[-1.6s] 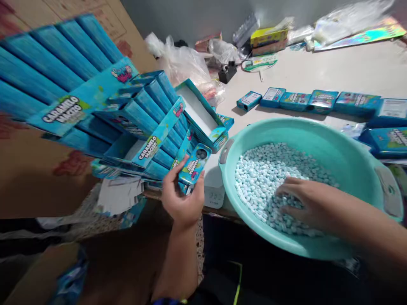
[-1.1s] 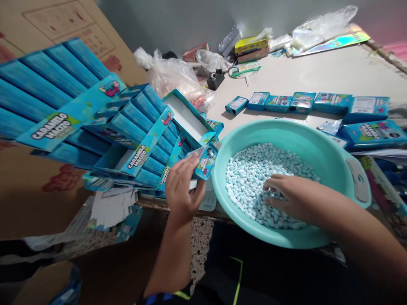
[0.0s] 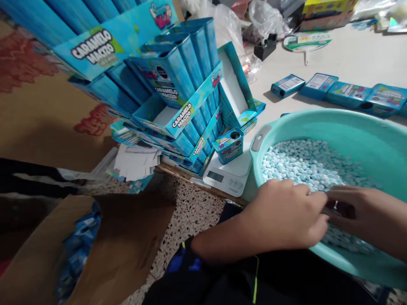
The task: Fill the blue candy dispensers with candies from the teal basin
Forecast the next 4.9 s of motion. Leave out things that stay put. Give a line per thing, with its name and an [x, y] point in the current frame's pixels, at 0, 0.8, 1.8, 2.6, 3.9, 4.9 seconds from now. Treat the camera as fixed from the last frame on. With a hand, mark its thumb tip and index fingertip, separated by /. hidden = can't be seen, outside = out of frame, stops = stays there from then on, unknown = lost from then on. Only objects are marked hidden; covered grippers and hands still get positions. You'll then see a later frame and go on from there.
blue candy dispenser: [229, 146] [229, 146] [227, 141] [271, 131] [226, 147] [231, 141]
left hand: [330, 219]/[314, 207] [329, 236]/[305, 230] [232, 149]/[205, 125] [256, 149]/[290, 115] [225, 156]/[211, 141] [232, 150]/[208, 123]
right hand: [319, 208]/[321, 216] [326, 196]/[322, 202] [322, 191]/[309, 193] [329, 188]/[313, 190] [318, 198]/[303, 190] [314, 203]/[302, 195]

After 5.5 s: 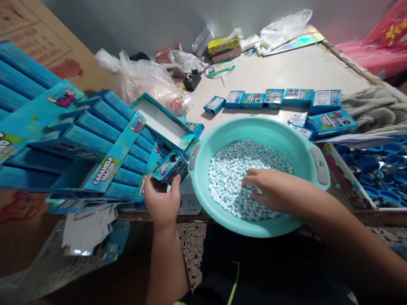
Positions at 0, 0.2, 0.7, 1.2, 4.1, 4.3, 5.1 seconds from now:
blue candy dispenser: [170, 168] [173, 173] [176, 172] [176, 172] [197, 141] [202, 144] [224, 151]
left hand: [180, 175]/[165, 169] [182, 179]/[158, 169] [124, 209]/[92, 203] [150, 189]/[135, 177] [205, 148]/[191, 143] [210, 151]/[195, 143] [229, 158]/[217, 144]
right hand: [253, 194]/[244, 192] [252, 194]/[244, 191] [253, 196]/[245, 190] [251, 195]/[244, 192] [220, 164]/[234, 157] unknown

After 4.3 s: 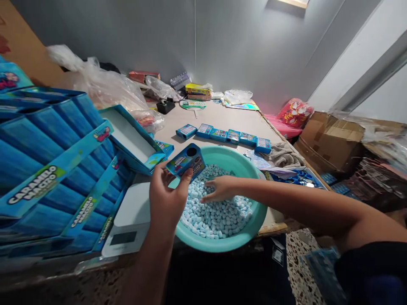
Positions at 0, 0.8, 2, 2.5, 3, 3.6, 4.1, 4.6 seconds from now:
blue candy dispenser: [186, 163] [202, 173] [211, 182] [211, 180] [216, 181] [208, 180] [202, 182] [204, 176]
left hand: [193, 169]/[177, 162] [205, 179]/[194, 166] [215, 189]/[215, 172] [215, 188]/[212, 170] [217, 190]/[216, 173] [211, 186]/[209, 172] [209, 185]/[207, 169] [209, 182]/[202, 167]

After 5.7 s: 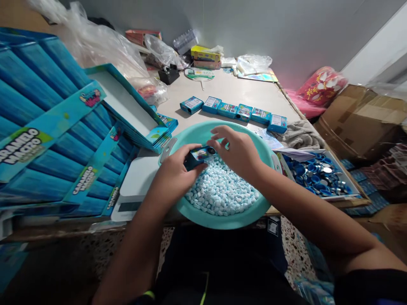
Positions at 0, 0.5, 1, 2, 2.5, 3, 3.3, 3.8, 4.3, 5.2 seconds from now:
blue candy dispenser: [199, 157] [198, 140] [197, 145] [207, 160] [204, 156] [200, 152] [199, 147] [197, 149] [196, 150] [144, 147]
handful of pale blue candies: hidden hidden [214, 192] [219, 142] [218, 141] [213, 142] [213, 139] hidden hidden hidden
left hand: [206, 163]/[201, 146] [201, 143]/[193, 129] [203, 149]/[196, 135] [208, 164]/[215, 150] [211, 161]/[210, 143] [209, 157]/[202, 129] [206, 155]/[192, 129] [204, 154]/[196, 133] [203, 153]/[198, 137] [140, 147]/[120, 155]
right hand: [211, 140]/[210, 137] [191, 207]/[185, 176] [213, 212]/[203, 192] [220, 125]/[216, 127] [221, 121]/[215, 129] [215, 121]/[210, 126] [215, 128]/[211, 135] [211, 143]/[204, 146] [217, 144]/[204, 143] [216, 150]/[205, 139]

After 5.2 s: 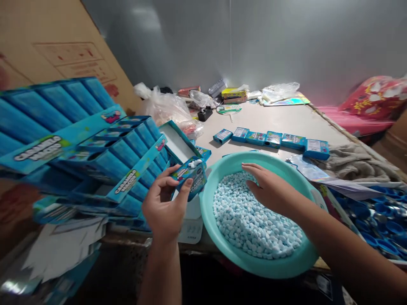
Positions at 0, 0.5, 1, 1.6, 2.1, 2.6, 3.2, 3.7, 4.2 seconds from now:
blue candy dispenser: [190, 176] [180, 192] [184, 195] stops
left hand: [191, 180]/[179, 186] [180, 195]/[169, 197] [124, 259]/[110, 272] [144, 251]/[137, 261] [112, 256]/[104, 266] [124, 230]/[120, 236] [126, 233]/[127, 234] stops
right hand: [248, 180]/[238, 168] [245, 207]/[247, 205] [250, 234]/[246, 223] [252, 228]/[253, 229] [235, 207]/[235, 208] [181, 178]/[177, 180] [184, 181]/[171, 186] [208, 174]/[207, 177] [227, 213]/[221, 201]

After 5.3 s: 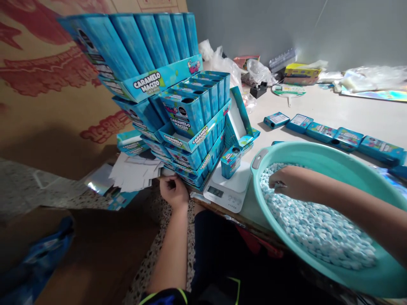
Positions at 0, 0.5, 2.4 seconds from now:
right hand: [277, 188]/[273, 192] [256, 148]/[251, 149] unknown

